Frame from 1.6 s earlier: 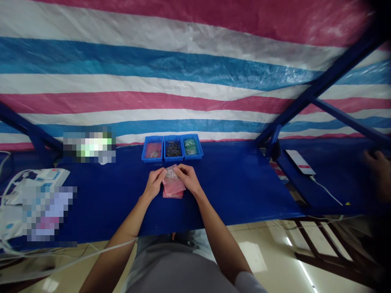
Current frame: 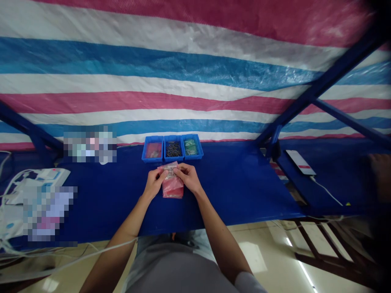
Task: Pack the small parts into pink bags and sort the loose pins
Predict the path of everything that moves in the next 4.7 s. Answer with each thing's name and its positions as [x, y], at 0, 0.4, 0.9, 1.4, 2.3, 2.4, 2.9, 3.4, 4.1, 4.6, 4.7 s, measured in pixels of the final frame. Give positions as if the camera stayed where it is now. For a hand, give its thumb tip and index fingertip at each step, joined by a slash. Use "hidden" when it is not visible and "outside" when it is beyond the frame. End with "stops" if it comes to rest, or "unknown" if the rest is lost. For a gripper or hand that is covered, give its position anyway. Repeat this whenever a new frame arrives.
pink bag of small metal parts: [171, 174] [153, 155] [153, 149] [154, 150] [156, 151] [155, 151] [152, 151] stops
pink bag of small metal parts: [173, 190] [173, 190] [173, 190] [173, 190] [173, 190] [173, 190] [170, 185] [171, 176] [177, 173] [169, 174] [168, 174]
left hand: [167, 171]/[166, 177] [146, 152]/[148, 155] [153, 147]/[146, 139] [154, 148]/[151, 138] [156, 155]/[161, 148] [157, 156]/[161, 148] [167, 157]/[166, 148] [176, 171]/[175, 168] [172, 164]/[176, 157] [172, 169]/[173, 175] [171, 171]/[170, 177]
right hand: [174, 170]/[174, 171] [183, 163]/[180, 164] [185, 162]/[184, 165] [182, 166]/[183, 168] [182, 171]/[183, 166] [182, 171]/[183, 165] [183, 166]/[184, 162] [188, 162]/[188, 160] [184, 165]/[183, 166] [177, 168]/[177, 172] [175, 169]/[175, 172]

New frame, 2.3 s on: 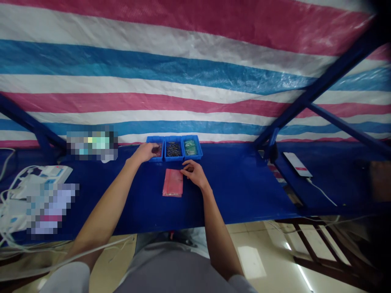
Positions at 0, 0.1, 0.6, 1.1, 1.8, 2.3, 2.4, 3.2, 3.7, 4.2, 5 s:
pink bag of small metal parts: [173, 183] [173, 183] [171, 179] [172, 171] [178, 167] [171, 169] [169, 169] [166, 170] [167, 168] [169, 165] [169, 164]
left hand: [157, 155]/[161, 148] [157, 156]/[161, 148] [167, 156]/[167, 148] [176, 170]/[175, 168] [173, 163]/[176, 156] [172, 168]/[172, 173] [171, 169]/[170, 175] [172, 173]/[173, 174] [170, 171]/[167, 179] stops
right hand: [182, 171]/[183, 165] [182, 170]/[183, 165] [183, 165]/[184, 162] [188, 161]/[187, 159] [184, 164]/[182, 165] [177, 167]/[177, 171] [175, 168]/[175, 171] [172, 173]/[175, 176] [172, 171]/[172, 172] [174, 168]/[175, 171] [174, 168]/[177, 176]

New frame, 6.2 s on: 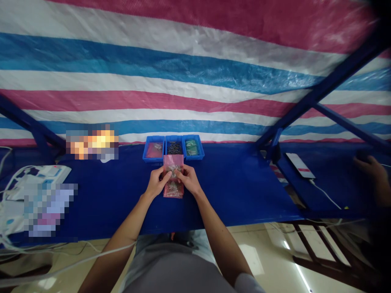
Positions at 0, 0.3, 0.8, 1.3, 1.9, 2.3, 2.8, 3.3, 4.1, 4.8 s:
pink bag of small metal parts: [173, 168] [173, 167] [173, 168] [173, 168] [173, 168] [173, 168] [175, 167] [175, 165] [181, 162] [179, 163]
left hand: [171, 172]/[172, 173] [170, 171]/[170, 175] [170, 172]/[172, 171] [171, 171]/[169, 176] [171, 172]/[167, 181] [171, 173]/[168, 181] [170, 173]/[168, 180] [170, 173]/[166, 181] [161, 170]/[167, 168] [158, 173]/[162, 176]

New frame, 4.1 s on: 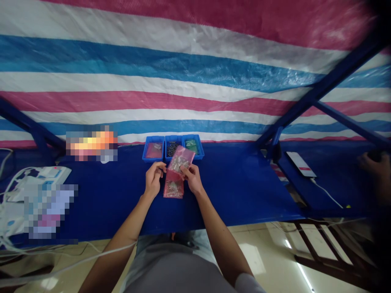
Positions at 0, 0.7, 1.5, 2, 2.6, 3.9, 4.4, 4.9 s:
pink bag of small metal parts: [181, 162] [178, 163] [170, 165] [173, 167] [169, 169] [166, 166] stops
left hand: [161, 170]/[166, 168] [157, 173]/[162, 176] [167, 170]/[162, 164] [168, 170]/[166, 166] [168, 171]/[165, 180] [165, 169]/[160, 178] stops
right hand: [180, 167]/[183, 173] [178, 168]/[181, 175] [190, 172]/[184, 170] [187, 166]/[184, 167] [173, 172]/[180, 178] [187, 166]/[181, 158] [193, 163]/[195, 155] [194, 167]/[191, 162]

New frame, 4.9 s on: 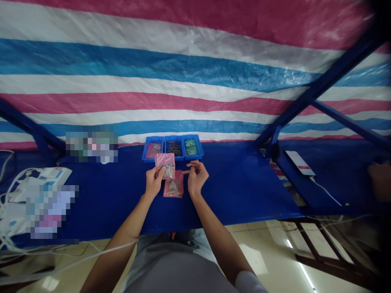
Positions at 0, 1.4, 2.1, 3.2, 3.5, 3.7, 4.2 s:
left hand: [164, 168]/[159, 178] [164, 168]/[160, 178] [167, 170]/[166, 179] [169, 172]/[169, 178] [167, 171]/[164, 182] [166, 171]/[169, 174] [168, 172]/[167, 176]
right hand: [193, 167]/[190, 162] [189, 166]/[184, 162] [169, 174]/[174, 182] [172, 172]/[176, 181] [167, 176]/[171, 180] [170, 173]/[168, 172] [169, 174]/[168, 171]

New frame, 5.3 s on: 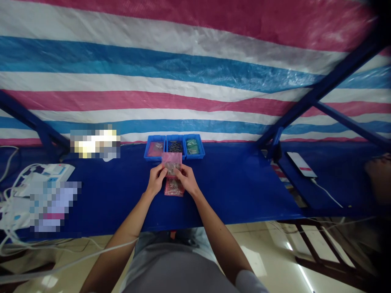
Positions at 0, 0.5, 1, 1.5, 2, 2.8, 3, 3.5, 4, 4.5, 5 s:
pink bag of small metal parts: [172, 165] [172, 166] [174, 166] [176, 164] [152, 142] [157, 147] stops
pink bag of small metal parts: [174, 186] [174, 186] [174, 186] [174, 186] [174, 186] [174, 186] [174, 186] [174, 186] [175, 181] [172, 180] [171, 168]
left hand: [168, 168]/[171, 169] [168, 168]/[171, 169] [171, 169]/[172, 171] [170, 168]/[169, 170] [149, 146]/[147, 147] [156, 152]/[154, 144] [155, 152]/[154, 147] [170, 162]/[172, 162] [170, 165]/[173, 168] [166, 165]/[169, 165] [170, 170]/[169, 172]
right hand: [174, 169]/[171, 169] [172, 170]/[172, 174] [170, 173]/[171, 173] [171, 171]/[174, 176] [178, 165]/[178, 170] [183, 162]/[182, 169] [182, 163]/[183, 169] [179, 172]/[181, 168] [179, 169]/[180, 169] [181, 165]/[183, 165] [180, 165]/[183, 160]

